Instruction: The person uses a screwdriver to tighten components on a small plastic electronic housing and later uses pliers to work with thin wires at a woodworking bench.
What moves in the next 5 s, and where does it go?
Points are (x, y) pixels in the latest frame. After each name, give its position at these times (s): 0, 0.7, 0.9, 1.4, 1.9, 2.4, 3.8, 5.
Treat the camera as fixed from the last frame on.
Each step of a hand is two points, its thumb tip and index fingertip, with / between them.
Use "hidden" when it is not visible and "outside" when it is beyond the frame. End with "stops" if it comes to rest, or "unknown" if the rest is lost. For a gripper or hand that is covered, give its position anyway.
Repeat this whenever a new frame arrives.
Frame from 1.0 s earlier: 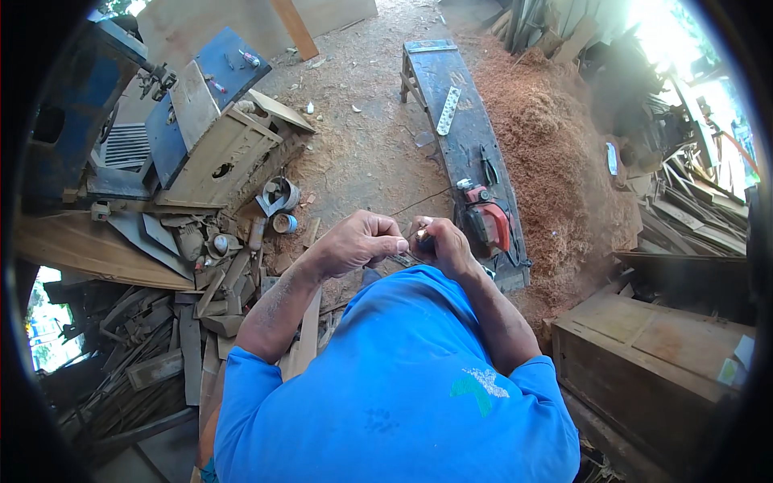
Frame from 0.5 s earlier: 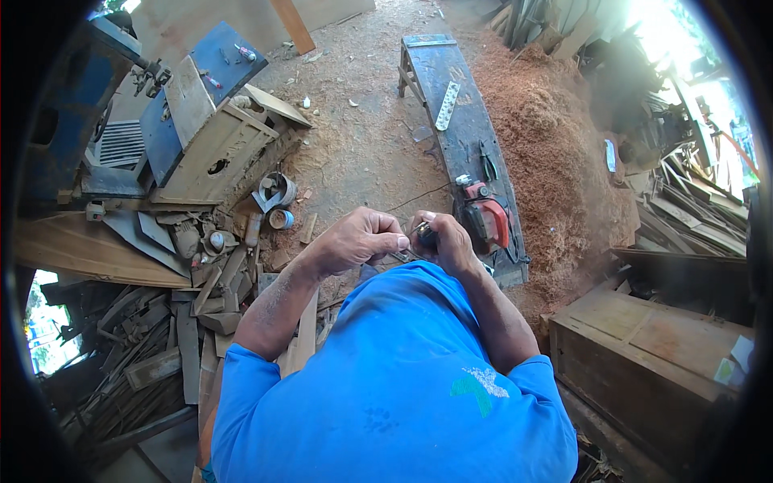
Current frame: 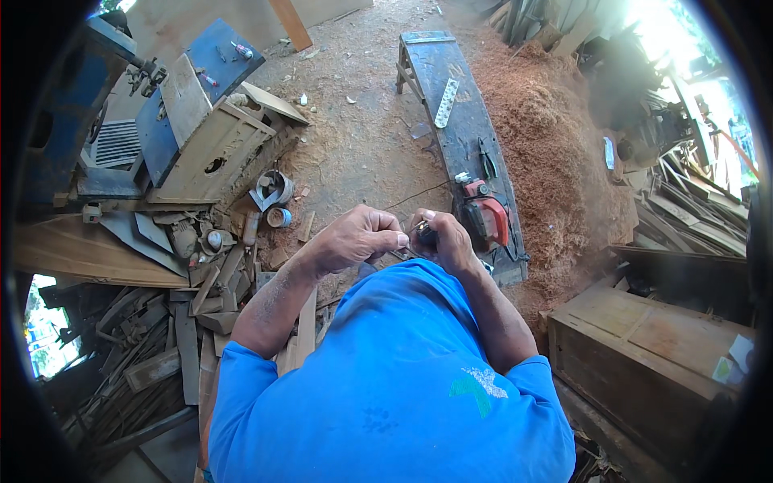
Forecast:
blue lighter: (426, 234) (426, 235) (425, 235) (463, 220) (461, 238) (459, 259) (570, 220) (482, 210)
thin black wire: (403, 252) (403, 255) (402, 255) (395, 239) (396, 234) (404, 231) (415, 211) (427, 210)
left hand: (406, 239)/(395, 252) (408, 240)/(402, 257) (405, 242)/(401, 260) (384, 227)/(382, 240) (385, 222)/(381, 232) (399, 240)/(395, 249) (393, 202)/(388, 218) (415, 216)/(418, 213)
right hand: (429, 215)/(413, 235) (432, 217)/(415, 236) (429, 216)/(414, 239) (457, 222)/(433, 196) outside (446, 245)/(450, 227) (562, 214)/(574, 198) (454, 200)/(449, 204)

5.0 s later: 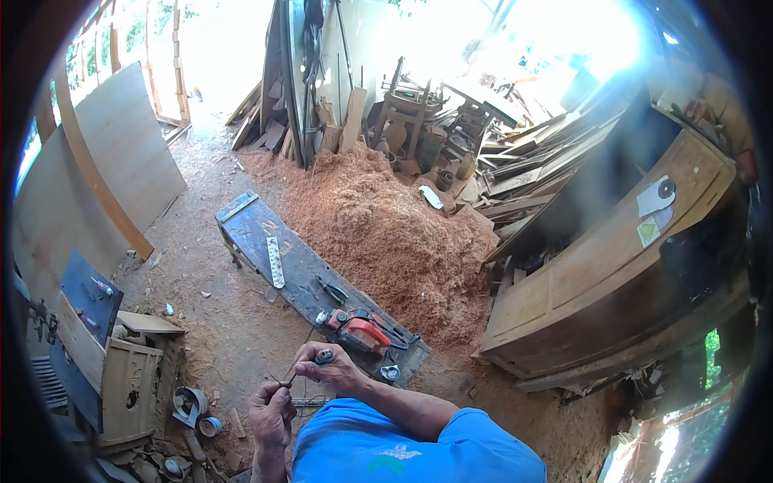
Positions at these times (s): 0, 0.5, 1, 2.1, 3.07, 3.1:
blue lighter: (322, 357) (343, 327) (328, 319) (188, 355) (93, 348) (92, 348)
thin black wire: (287, 382) (283, 370) (297, 348) (178, 367) (167, 381) (167, 383)
left hand: (284, 389)/(285, 386) (260, 386)/(259, 384) (287, 369)/(288, 368) (193, 390)/(193, 395) (171, 385)/(173, 382) (171, 386)/(173, 384)
right hand: (298, 365)/(299, 367) (318, 336)/(312, 325) (309, 334)/(302, 325) (188, 377)/(185, 371) (96, 351)/(96, 343) (96, 352)/(96, 345)

